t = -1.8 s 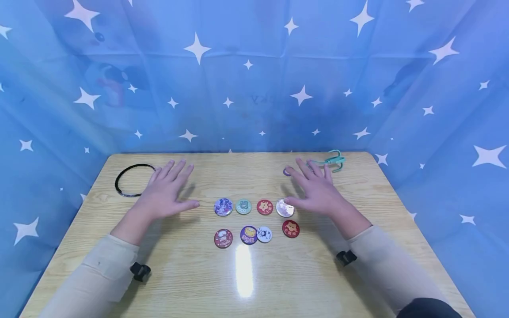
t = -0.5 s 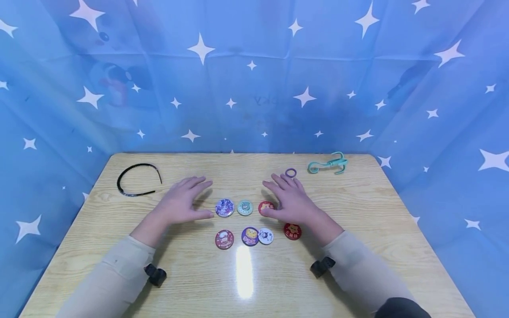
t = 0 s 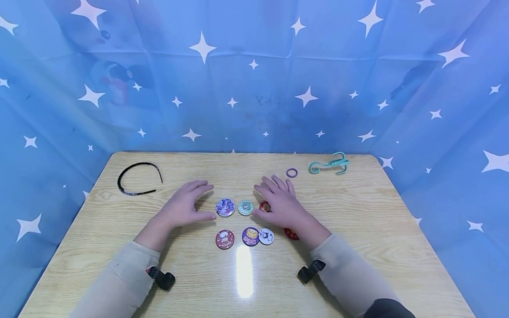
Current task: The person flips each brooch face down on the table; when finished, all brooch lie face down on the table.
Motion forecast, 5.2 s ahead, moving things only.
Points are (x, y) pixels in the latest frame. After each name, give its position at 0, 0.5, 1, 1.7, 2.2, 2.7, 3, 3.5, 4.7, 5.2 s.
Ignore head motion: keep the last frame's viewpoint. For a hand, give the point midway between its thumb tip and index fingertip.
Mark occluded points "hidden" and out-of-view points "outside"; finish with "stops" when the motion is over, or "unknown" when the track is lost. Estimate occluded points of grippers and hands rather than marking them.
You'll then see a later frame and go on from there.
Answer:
left hand: (220, 201) (230, 200) (232, 203) (233, 205) (233, 205) (232, 201) (231, 202) (230, 203) (233, 210) (233, 211)
right hand: (260, 200) (249, 203) (242, 203) (241, 205) (239, 202) (236, 203) (237, 204) (236, 204) (238, 210) (238, 210)

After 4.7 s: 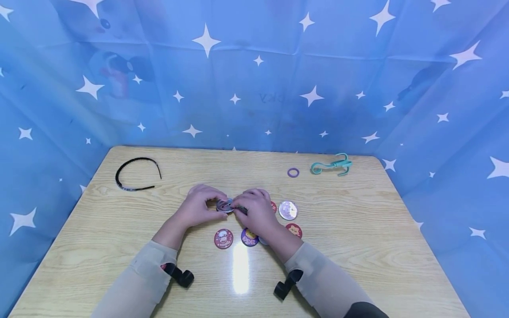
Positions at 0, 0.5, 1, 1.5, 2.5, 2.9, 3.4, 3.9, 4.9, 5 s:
left hand: (233, 209) (233, 210) (233, 209) (234, 207) (246, 206) stops
right hand: (238, 209) (238, 209) (238, 209) (251, 205) (257, 207) stops

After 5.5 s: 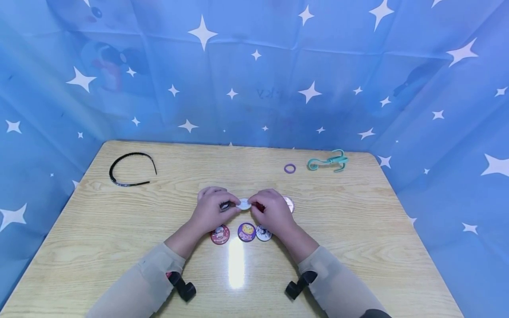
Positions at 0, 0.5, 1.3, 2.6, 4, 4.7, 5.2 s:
left hand: (245, 208) (243, 208) (243, 208) (260, 202) (261, 206) stops
right hand: (256, 205) (254, 204) (259, 202) (271, 202) (270, 201) (270, 202) (270, 205)

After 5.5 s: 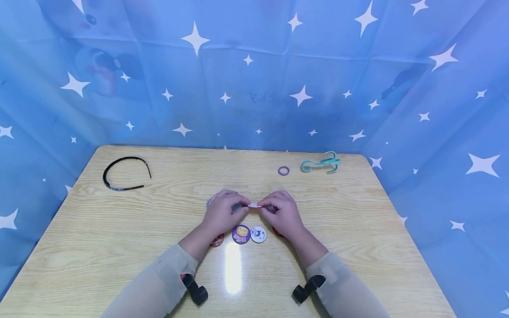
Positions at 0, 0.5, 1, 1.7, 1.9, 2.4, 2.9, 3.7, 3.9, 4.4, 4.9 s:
left hand: (256, 208) (256, 208) (255, 209) (255, 210) (255, 210) (256, 208) (271, 209) (277, 206) stops
right hand: (265, 207) (267, 209) (268, 210) (274, 201) (279, 201) (288, 203) stops

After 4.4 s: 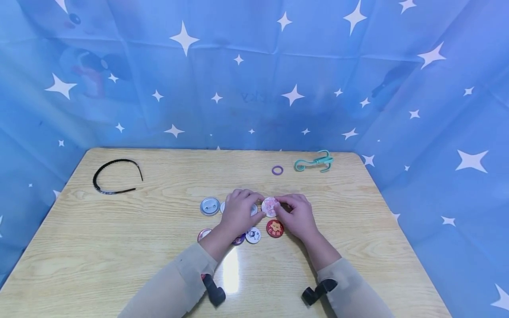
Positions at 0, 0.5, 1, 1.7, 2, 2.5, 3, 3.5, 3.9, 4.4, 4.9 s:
right hand: (281, 202) (281, 202) (281, 203) (282, 204) (283, 206) (284, 209) (280, 213) (279, 212) (280, 211) (280, 207) (279, 203)

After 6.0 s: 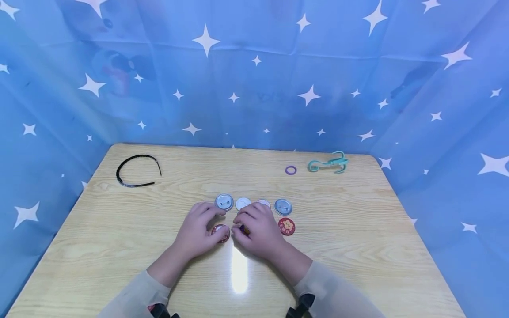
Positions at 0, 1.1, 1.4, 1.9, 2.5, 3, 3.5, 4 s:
left hand: (232, 221) (226, 234) (226, 235) (225, 233) (223, 231) (223, 233) (222, 232) (224, 237)
right hand: (240, 227) (228, 235) (227, 236) (228, 234) (229, 232) (229, 232) (231, 234) (232, 235)

